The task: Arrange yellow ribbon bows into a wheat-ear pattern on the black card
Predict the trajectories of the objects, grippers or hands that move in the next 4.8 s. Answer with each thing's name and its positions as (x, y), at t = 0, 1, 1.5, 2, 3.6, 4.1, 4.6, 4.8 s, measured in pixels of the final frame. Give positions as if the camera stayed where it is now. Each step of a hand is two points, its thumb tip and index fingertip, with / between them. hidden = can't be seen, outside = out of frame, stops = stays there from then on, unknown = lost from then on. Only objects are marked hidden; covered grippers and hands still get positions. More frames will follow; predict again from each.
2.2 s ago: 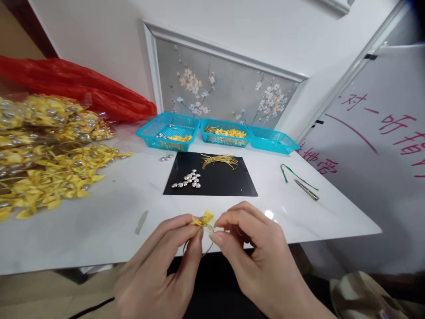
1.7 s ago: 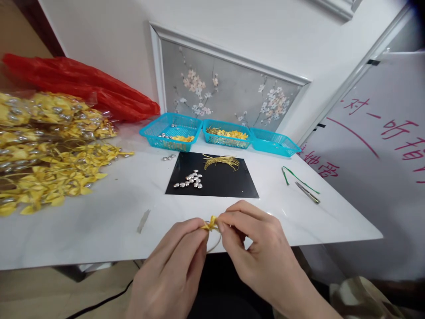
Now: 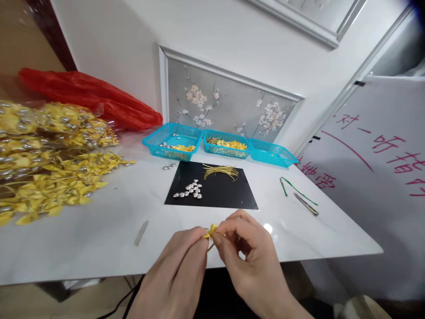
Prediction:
yellow ribbon bow with gold loop: (211, 233) (206, 233) (204, 232) (202, 230) (205, 236) (197, 249) (194, 247) (199, 234)
sewing needle with thread: hidden hidden hidden (219, 232) (213, 240) (268, 172) (270, 182) (236, 203)
left hand: (195, 260)/(207, 244) (193, 246)/(206, 242) (193, 245)/(205, 239) (189, 239)/(192, 242) (194, 240)/(204, 242) (184, 252)/(181, 247) (180, 244)/(177, 243) (188, 241)/(183, 247)
right hand: (220, 234)/(213, 246) (209, 234)/(216, 250) (207, 236)/(215, 252) (226, 231)/(219, 233) (208, 243)/(218, 263) (278, 168)/(270, 161) (265, 176)/(259, 175) (239, 213)/(231, 213)

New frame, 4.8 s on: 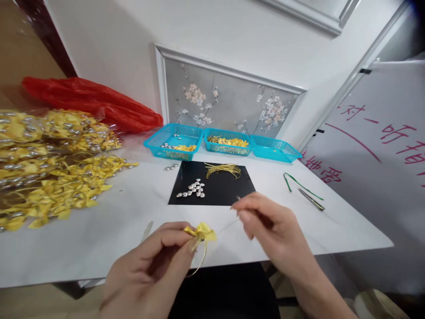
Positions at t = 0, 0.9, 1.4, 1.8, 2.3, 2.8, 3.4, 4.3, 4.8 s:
yellow ribbon bow with gold loop: (201, 233) (207, 239) (201, 237) (198, 231) (198, 230) (196, 229) (198, 240) (215, 265) (211, 266)
sewing needle with thread: (237, 201) (213, 231) (213, 246) hidden hidden hidden hidden hidden hidden
left hand: (191, 240)/(186, 246) (198, 246)/(199, 257) (189, 240)/(185, 249) (193, 243)/(189, 246) (191, 237)/(188, 243) (188, 240)/(187, 243) (185, 245)/(193, 245) (210, 252)/(207, 266) (201, 253)/(202, 251)
right hand: (241, 211)/(232, 211) (222, 223)/(213, 240) (227, 243)/(218, 257) (214, 245)/(202, 249) (221, 235)/(210, 243) (209, 242)/(199, 239) (214, 254)/(209, 267) (191, 253)/(216, 252) (176, 246)/(205, 250)

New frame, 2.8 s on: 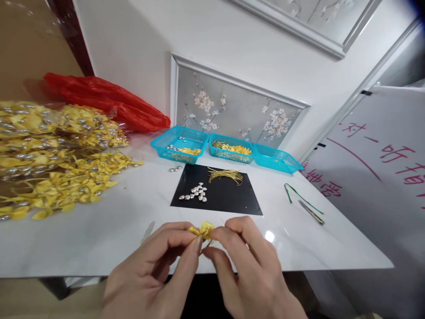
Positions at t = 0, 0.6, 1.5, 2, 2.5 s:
yellow ribbon bow with gold loop: (203, 231) (204, 242) (219, 270) (215, 270) (213, 266)
left hand: (195, 241)/(193, 245) (192, 246)/(199, 247) (215, 256)/(211, 270) (206, 256)/(207, 254) (212, 258)/(204, 266)
right hand: (217, 245)/(207, 241) (219, 258)/(214, 271) (200, 254)/(222, 256) (189, 244)/(212, 252) (214, 222)/(220, 231)

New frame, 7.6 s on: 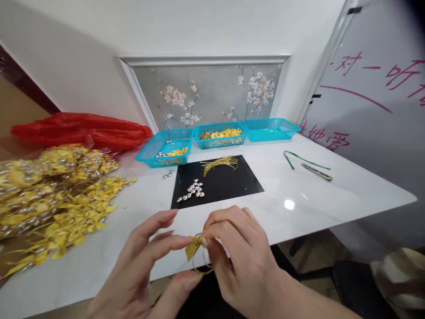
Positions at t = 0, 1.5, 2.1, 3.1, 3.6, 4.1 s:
yellow ribbon bow with gold loop: (195, 246) (203, 247) (194, 247) (186, 273) (185, 269) (179, 267)
sewing needle with thread: hidden hidden hidden (240, 230) (271, 198) hidden
right hand: (217, 234)/(208, 248) (212, 232)/(196, 247) (217, 228)/(206, 230) (252, 232)/(249, 244) (279, 200)/(274, 203) (315, 185)/(311, 185)

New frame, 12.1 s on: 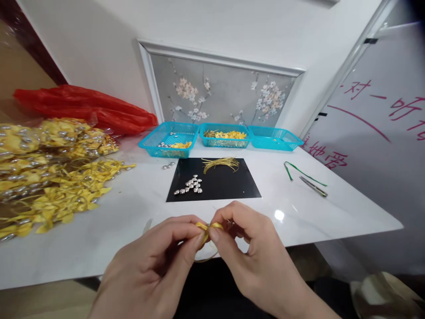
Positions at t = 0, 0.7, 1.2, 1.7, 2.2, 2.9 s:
yellow ribbon bow with gold loop: (207, 230) (207, 231) (201, 227) (196, 230) (193, 232) (196, 226)
sewing needle with thread: hidden hidden (226, 197) (214, 220) (203, 251) (201, 235)
left hand: (197, 241)/(199, 238) (195, 231)/(204, 234) (189, 227)/(186, 226) (185, 230)/(185, 237) (181, 233)/(180, 237) (185, 229)/(182, 229)
right hand: (215, 231)/(211, 236) (215, 232)/(214, 240) (226, 215)/(218, 215) (215, 216)/(215, 230) (218, 253)/(197, 246) (218, 244)/(196, 243)

